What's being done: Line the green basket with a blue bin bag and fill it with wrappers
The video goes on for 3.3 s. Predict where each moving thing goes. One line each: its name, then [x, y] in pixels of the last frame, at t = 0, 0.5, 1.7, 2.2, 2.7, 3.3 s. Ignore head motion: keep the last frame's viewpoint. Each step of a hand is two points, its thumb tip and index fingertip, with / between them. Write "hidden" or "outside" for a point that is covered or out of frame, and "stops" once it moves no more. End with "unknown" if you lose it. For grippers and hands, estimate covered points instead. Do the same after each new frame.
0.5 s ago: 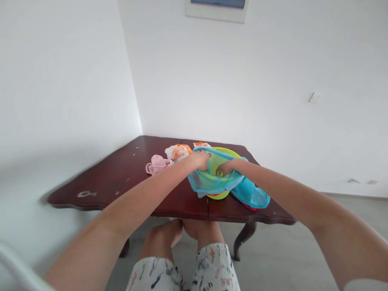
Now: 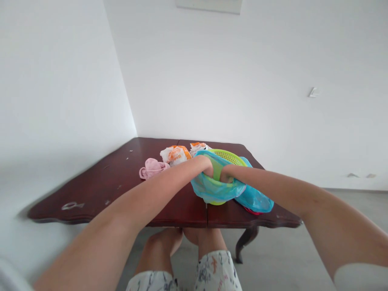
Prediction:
blue bin bag with red drawstring: [216, 179] [217, 174] [218, 170] [218, 170] [218, 169] [210, 172]
green plastic basket: [221, 177] [221, 177] [221, 177] [221, 177] [221, 177] [210, 177]
right hand: [241, 184]/[240, 182] [225, 165]/[225, 166] unknown

